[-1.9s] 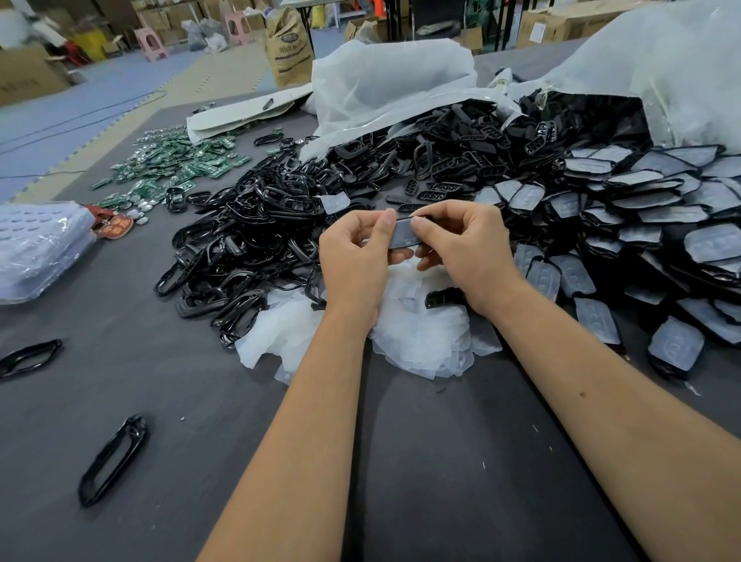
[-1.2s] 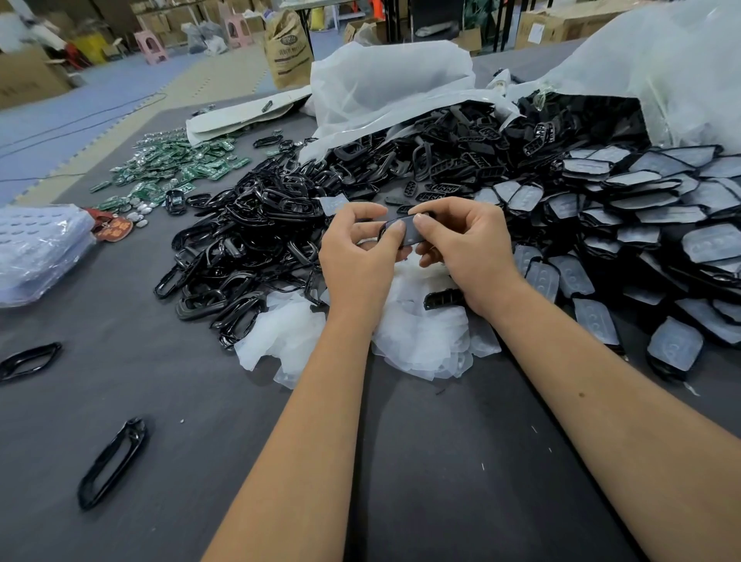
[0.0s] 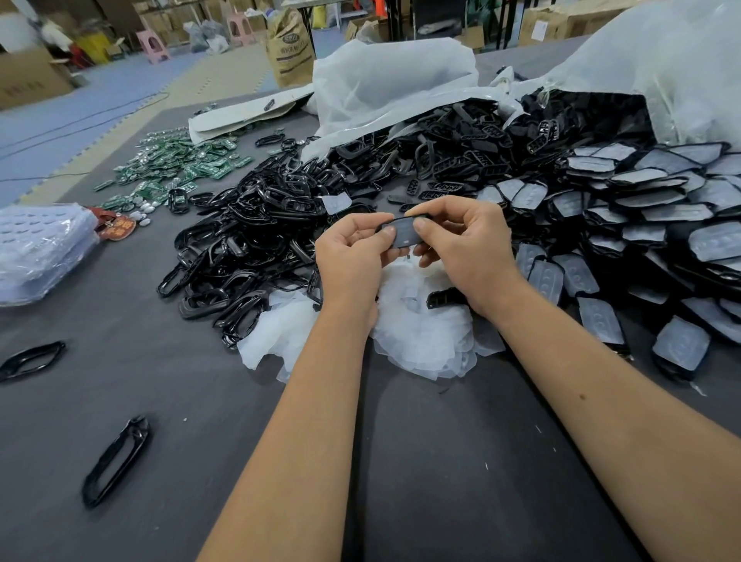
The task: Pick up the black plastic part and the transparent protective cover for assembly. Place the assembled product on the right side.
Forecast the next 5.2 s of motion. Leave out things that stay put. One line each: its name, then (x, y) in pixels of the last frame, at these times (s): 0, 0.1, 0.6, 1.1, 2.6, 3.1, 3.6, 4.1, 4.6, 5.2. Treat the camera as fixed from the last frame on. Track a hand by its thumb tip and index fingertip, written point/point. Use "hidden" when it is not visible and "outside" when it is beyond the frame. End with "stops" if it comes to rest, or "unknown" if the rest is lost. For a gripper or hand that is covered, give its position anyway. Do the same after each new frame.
black key fob shell with translucent cover: (404, 231) (404, 231) (403, 230) (405, 230) (398, 214) (399, 221) (408, 224) (481, 179) (613, 174) (564, 200)
left hand: (392, 238)/(394, 226) (392, 237)/(393, 223) (399, 232)/(394, 222) (393, 231)/(395, 219) (387, 222)/(398, 218) (386, 227)/(398, 224) (392, 228)/(402, 224) (447, 195)/(449, 180) (587, 183)/(569, 167) (352, 263)/(376, 234)
right hand: (421, 225)/(410, 219) (422, 225)/(410, 218) (421, 224)/(411, 218) (425, 222)/(414, 218) (414, 230)/(408, 207) (417, 234)/(413, 205) (422, 235)/(418, 208) (502, 193)/(476, 178) (648, 163)/(604, 162) (438, 220)/(410, 210)

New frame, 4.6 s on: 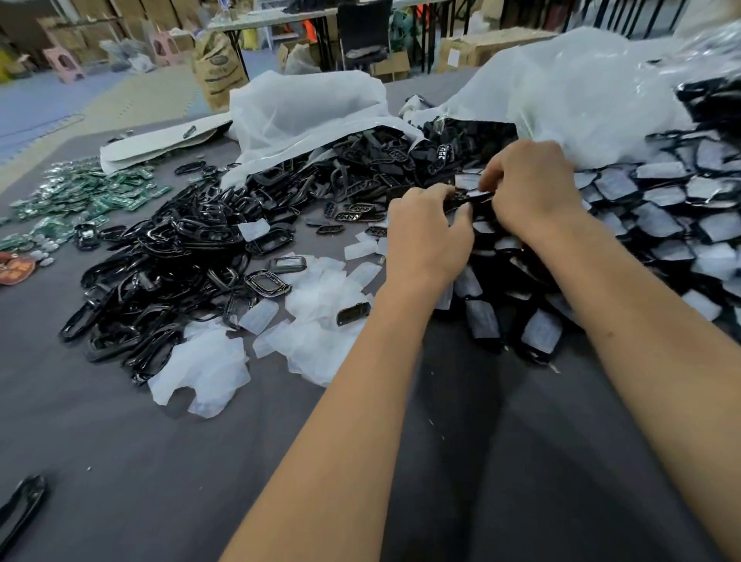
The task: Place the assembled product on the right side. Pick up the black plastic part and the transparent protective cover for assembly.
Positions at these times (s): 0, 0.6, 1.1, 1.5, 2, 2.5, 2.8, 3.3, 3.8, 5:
black key fob shell with translucent cover: (470, 197) (430, 223) stops
glossy black oval plastic frame: (287, 264) (288, 270) (292, 263) (267, 242) (285, 258) (301, 252) (300, 240) (271, 248) (275, 243) (313, 252)
black plastic button insert: (330, 229) (325, 231) (321, 232) (325, 235) (325, 233) (322, 228) (320, 232) (321, 235) (322, 234) (314, 252)
left hand: (462, 203)/(450, 189) (267, 288)/(290, 257) (294, 264)/(284, 265) (277, 227)/(268, 218) (275, 236)/(286, 236) (279, 235)/(283, 240) (306, 245)/(289, 236) (282, 251)/(276, 245) (296, 250)/(272, 241) (296, 257)/(311, 241)
right hand: (509, 183)/(478, 183) (348, 240)/(324, 232) (331, 237)/(312, 210) (325, 246)/(333, 229) (321, 248)/(334, 238) (330, 228)/(325, 232) (331, 234)/(317, 229) (330, 248)/(318, 225) (331, 243)/(325, 232) (328, 240)/(331, 241)

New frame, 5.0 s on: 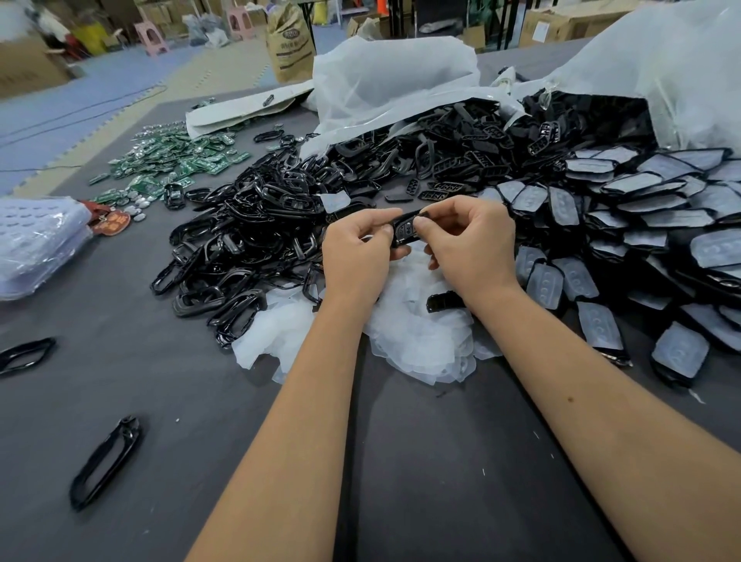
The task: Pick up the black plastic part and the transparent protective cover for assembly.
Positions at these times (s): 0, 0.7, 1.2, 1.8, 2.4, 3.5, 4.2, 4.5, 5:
glossy black oval plastic frame: (401, 229) (405, 226) (402, 224) (402, 219) (406, 222) (367, 211) (402, 206) (391, 218) (388, 220)
black plastic button insert: (405, 229) (407, 229) (404, 226) (404, 221) (406, 225) (370, 211) (405, 206) (393, 217) (391, 220)
translucent protective cover: hidden hidden hidden hidden hidden (408, 224) (409, 244) (409, 246) (429, 214)
left hand: (381, 234)/(399, 218) (400, 237)/(397, 225) (401, 230)/(393, 220) (391, 234)/(392, 219) (399, 234)/(396, 225) (360, 225)/(358, 212) (392, 223)/(392, 210) (384, 233)/(377, 224) (379, 231)/(379, 215)
right hand: (419, 219)/(422, 219) (417, 223)/(427, 222) (413, 228)/(420, 227) (411, 220)/(430, 213) (412, 228)/(425, 227) (414, 219)/(408, 237) (414, 236)/(406, 239) (420, 239)/(407, 244) (419, 223)/(426, 208)

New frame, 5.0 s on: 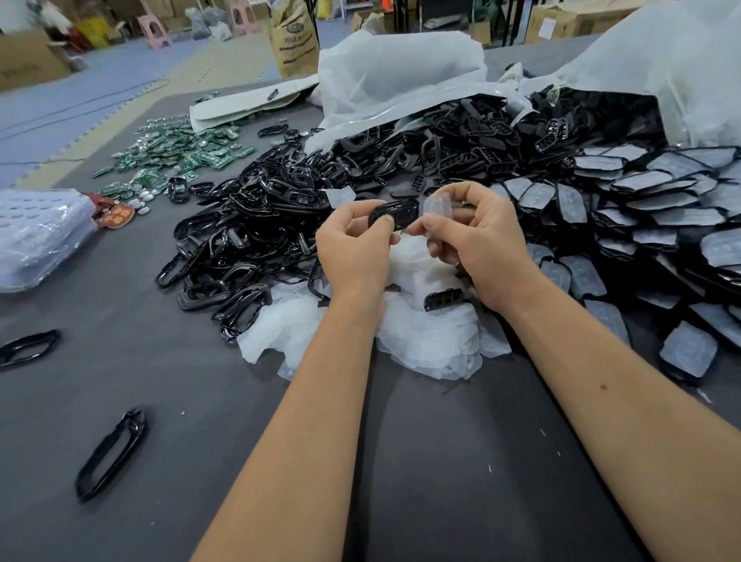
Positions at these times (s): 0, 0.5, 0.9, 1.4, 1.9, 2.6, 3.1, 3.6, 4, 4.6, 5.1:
glossy black oval plastic frame: (395, 216) (401, 213) (406, 217) (407, 215) (412, 218) (414, 222) stops
translucent protective cover: (437, 210) (456, 213) (439, 210) (437, 201) (418, 215) (417, 221) stops
left hand: (385, 227)/(385, 210) (392, 228)/(396, 205) (395, 231)/(396, 210) (398, 226)/(396, 210) (384, 220)/(402, 209) (390, 218)/(411, 210) (410, 228)/(410, 214) (413, 227)/(411, 214) (412, 228)/(411, 214) (408, 227)/(410, 211) (411, 228)/(407, 216)
right hand: (426, 219)/(433, 204) (443, 223)/(448, 229) (434, 183)/(445, 218) (438, 207)/(435, 207) (432, 202)/(433, 208) (428, 198)/(438, 211) (429, 197)/(442, 212) (429, 198)/(444, 213) (423, 201)/(439, 216) (431, 202)/(430, 212) (436, 214)/(428, 222)

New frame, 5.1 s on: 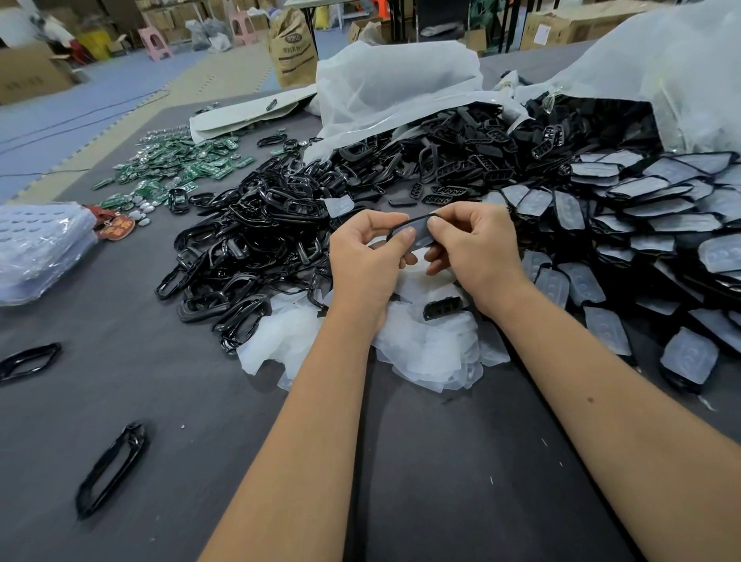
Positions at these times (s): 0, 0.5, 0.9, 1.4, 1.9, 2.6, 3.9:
glossy black oval plastic frame: (416, 231) (415, 230) (411, 230) (387, 226) (397, 216) (404, 220) (415, 225)
black plastic button insert: hidden hidden hidden hidden (399, 218) (405, 223) (416, 227)
translucent protective cover: (418, 233) (416, 233) (412, 232) (385, 225) hidden hidden hidden
left hand: (409, 236)/(405, 225) (408, 238)/(407, 225) (400, 233)/(400, 223) (367, 212)/(381, 221) (388, 216)/(395, 217) (389, 214)/(400, 224) (402, 220)/(408, 227)
right hand: (433, 222)/(426, 231) (423, 226)/(421, 230) (426, 222)/(425, 216) (402, 234)/(398, 221) (417, 224)/(405, 211) (418, 233)/(415, 205) (426, 228)/(431, 200)

